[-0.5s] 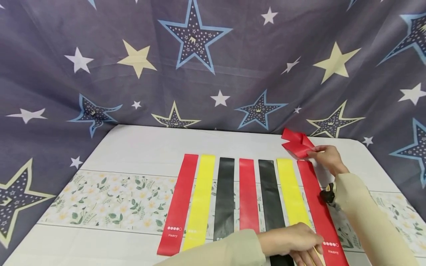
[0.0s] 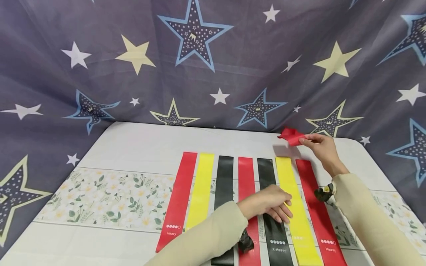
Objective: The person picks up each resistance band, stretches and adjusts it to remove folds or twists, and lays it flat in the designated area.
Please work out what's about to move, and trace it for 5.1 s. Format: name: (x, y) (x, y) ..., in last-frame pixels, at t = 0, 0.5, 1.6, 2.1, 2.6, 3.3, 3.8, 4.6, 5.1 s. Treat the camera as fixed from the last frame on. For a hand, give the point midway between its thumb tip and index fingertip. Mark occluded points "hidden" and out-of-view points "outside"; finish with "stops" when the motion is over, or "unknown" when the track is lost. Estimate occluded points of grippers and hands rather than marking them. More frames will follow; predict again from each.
red resistance band: (292, 137) (295, 141) (280, 142) (282, 148) (286, 158) (272, 152) (263, 148) (264, 151) (268, 156)
left hand: (286, 202) (272, 180) (265, 167) (271, 176) (270, 170) (257, 145) (238, 138) (229, 138) (226, 140)
right hand: (296, 139) (292, 128) (282, 117) (289, 114) (296, 132) (278, 150) (281, 160) (290, 165) (296, 170)

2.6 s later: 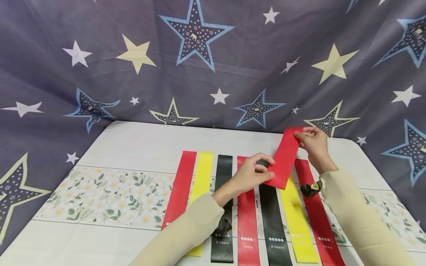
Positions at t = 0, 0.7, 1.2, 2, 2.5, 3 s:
red resistance band: (285, 157) (271, 151) (262, 147) (263, 150) (268, 155) (276, 160)
left hand: (269, 169) (256, 144) (237, 137) (228, 137) (225, 139) (226, 142)
right hand: (294, 132) (277, 150) (279, 159) (289, 164) (294, 169) (310, 166)

